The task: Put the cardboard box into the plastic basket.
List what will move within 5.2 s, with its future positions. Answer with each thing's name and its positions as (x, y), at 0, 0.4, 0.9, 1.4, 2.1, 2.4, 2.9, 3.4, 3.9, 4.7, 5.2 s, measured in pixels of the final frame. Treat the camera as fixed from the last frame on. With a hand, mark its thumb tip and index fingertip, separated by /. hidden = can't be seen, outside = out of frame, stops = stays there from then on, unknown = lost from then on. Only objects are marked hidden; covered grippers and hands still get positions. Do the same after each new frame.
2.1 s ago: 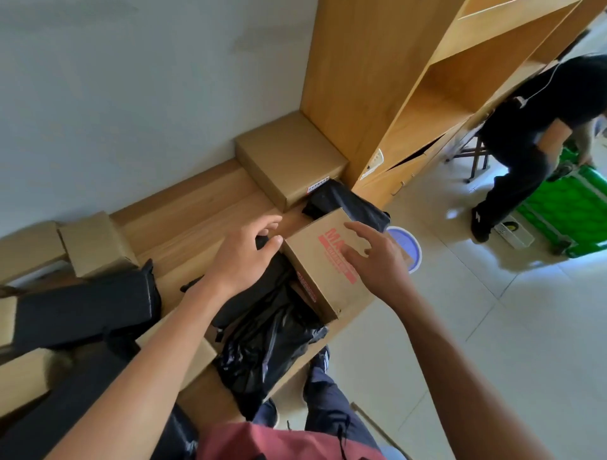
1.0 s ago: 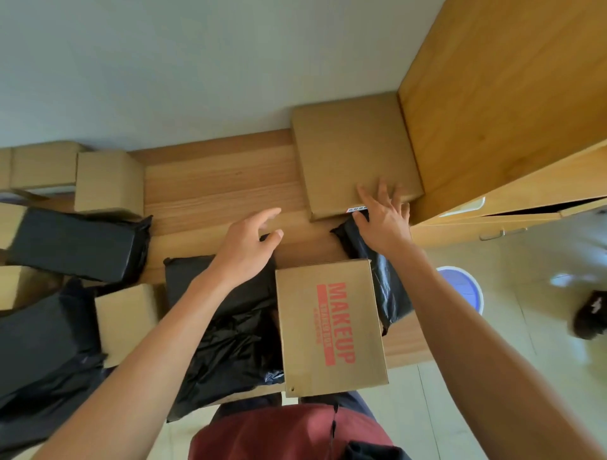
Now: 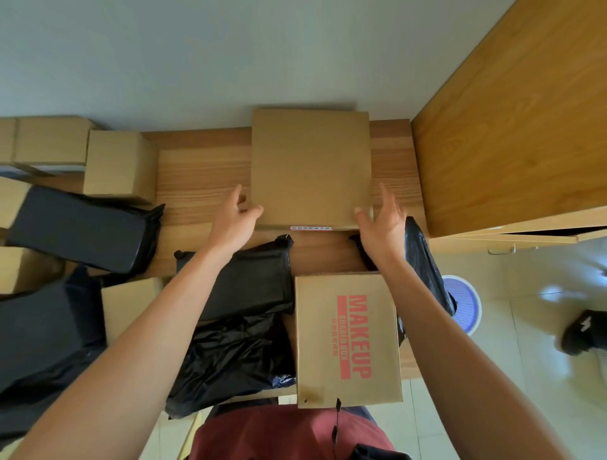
large flat cardboard box with shipping label: (311, 169) (311, 169) (292, 156) (277, 183) (265, 212) (265, 225) (269, 209) (287, 206) (278, 163) (246, 160) (242, 146)
left hand: (261, 205)/(238, 183) (258, 215)/(256, 191) (225, 232)/(206, 194) (208, 245)/(167, 206) (154, 235)/(166, 219) (143, 237)/(175, 232) (177, 249)/(181, 235) (165, 248)/(177, 224) (254, 260)/(201, 221) (126, 232)/(116, 203) (245, 249)/(160, 211)
right hand: (360, 210)/(382, 186) (354, 208)/(375, 189) (352, 222)/(374, 194) (344, 234)/(358, 198) (380, 203)/(344, 197) (375, 229)/(354, 200) (375, 249)/(374, 188) (373, 219)/(372, 197) (301, 242)/(359, 209) (352, 222)/(352, 196) (282, 263)/(330, 213)

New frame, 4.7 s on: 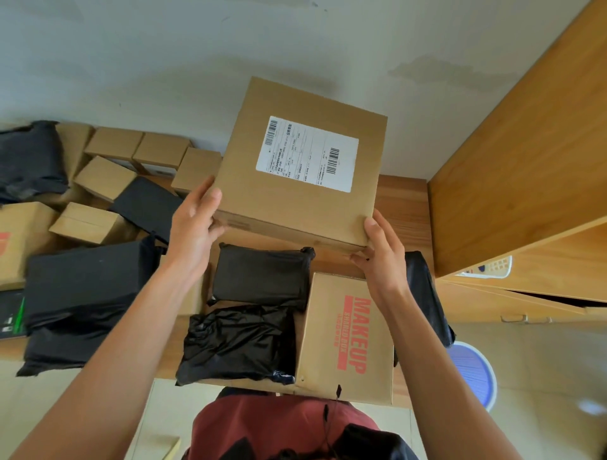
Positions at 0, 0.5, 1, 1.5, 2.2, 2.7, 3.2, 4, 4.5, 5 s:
large flat cardboard box with shipping label: (303, 164) (305, 152) (292, 151) (303, 167) (244, 182) (85, 232) outside outside outside outside
left hand: (222, 188)/(213, 178) (290, 218)/(240, 186) (259, 224)/(213, 192) (254, 225)/(226, 186) (187, 231)/(151, 194) (5, 311)/outside outside outside outside outside
right hand: (368, 220)/(371, 208) (313, 237)/(352, 211) (331, 211)/(379, 198) (376, 203)/(382, 192) (300, 224)/(307, 193) (132, 262)/(130, 225) outside outside outside outside

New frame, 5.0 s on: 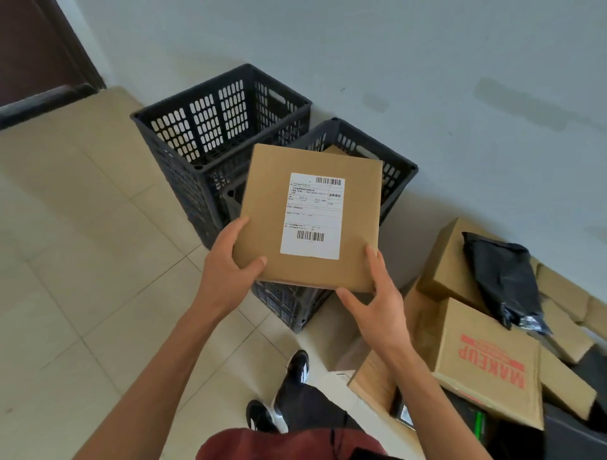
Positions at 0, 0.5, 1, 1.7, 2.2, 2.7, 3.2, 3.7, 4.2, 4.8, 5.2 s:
large flat cardboard box with shipping label: (310, 217) (330, 169) (344, 164) (342, 168) stops
left hand: (261, 259)/(245, 217) (289, 188)/(286, 154) (305, 169)/(308, 147) (305, 166)/(315, 157) (304, 178)/(317, 167) (310, 174)/(319, 165) (345, 193)/(355, 187) (415, 309)/(431, 300) (442, 349)/(453, 331) (451, 340)/(441, 313) (457, 351)/(455, 332)
right hand: (340, 291)/(372, 243) (352, 226)/(378, 194) (353, 200)/(380, 179) (339, 198)/(364, 187) (338, 198)/(363, 186) (338, 196)/(363, 184) (380, 223)/(388, 217) (456, 395)/(473, 388) (498, 439)/(524, 435) (529, 402)/(555, 392) (532, 398)/(546, 390)

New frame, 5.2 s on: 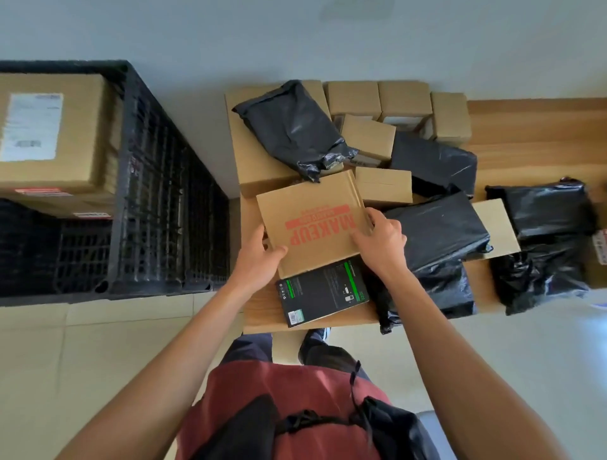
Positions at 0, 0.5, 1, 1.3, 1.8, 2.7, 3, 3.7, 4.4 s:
cardboard box with red MAKEUP print and shipping label: (315, 223) (316, 224) (330, 199) (323, 194) (319, 184) (335, 140) (319, 143) (278, 148) (300, 193)
left hand: (285, 243)/(278, 224) (271, 238)/(260, 219) (256, 215)/(255, 197) (255, 221)/(262, 223) (257, 220)/(252, 206) (287, 243)/(226, 208) (340, 228)/(231, 201) (251, 193)/(192, 163) (250, 208)/(244, 161)
right hand: (358, 230)/(369, 209) (365, 229)/(378, 204) (428, 178)/(397, 180) (389, 223)/(383, 201) (390, 238)/(385, 203) (415, 202)/(396, 193) (393, 222)/(381, 196) (407, 203)/(419, 165) (376, 225)/(346, 196)

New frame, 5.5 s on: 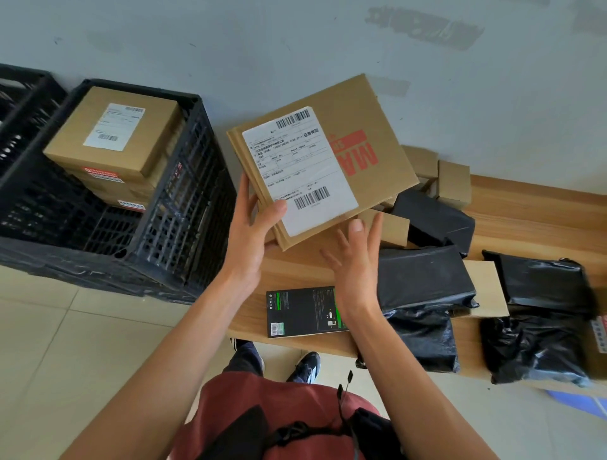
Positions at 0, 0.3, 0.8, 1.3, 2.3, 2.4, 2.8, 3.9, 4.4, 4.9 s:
cardboard box with red MAKEUP print and shipping label: (322, 161) (299, 167) (258, 182) (106, 177) (48, 177) (57, 186) (86, 203) (103, 220) (104, 220) (96, 218)
left hand: (290, 203)/(256, 171) (254, 200)/(245, 171) (198, 204)/(196, 193) (8, 225)/(5, 199) outside outside (21, 204)/(41, 196) (60, 228)/(72, 230) (64, 244)/(74, 237) (60, 189)/(81, 184)
right hand: (348, 218)/(378, 205) (384, 205)/(410, 181) (318, 214)/(321, 193) (160, 209)/(168, 180) (63, 201)/(86, 174) (71, 205)/(94, 180) (99, 231)/(129, 208) (121, 241)/(136, 217) (118, 244)/(121, 226) (94, 194)/(109, 186)

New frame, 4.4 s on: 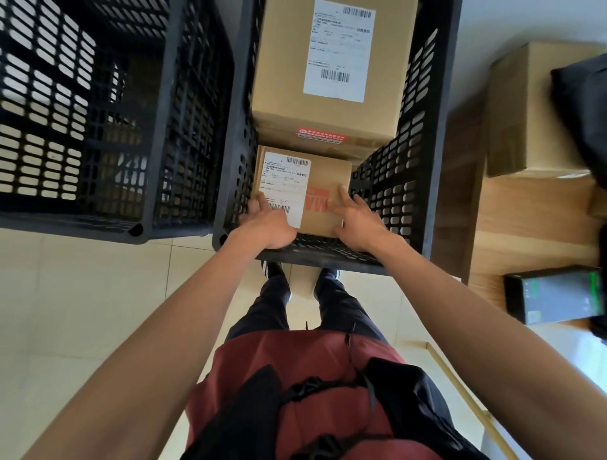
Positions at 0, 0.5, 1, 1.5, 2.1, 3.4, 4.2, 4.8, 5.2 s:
left hand: (285, 232)/(274, 215) (336, 186)/(341, 169) (552, 269)/(565, 240) outside outside outside outside outside outside
right hand: (340, 228)/(326, 200) (400, 198)/(399, 179) (602, 322)/outside outside outside outside outside outside outside

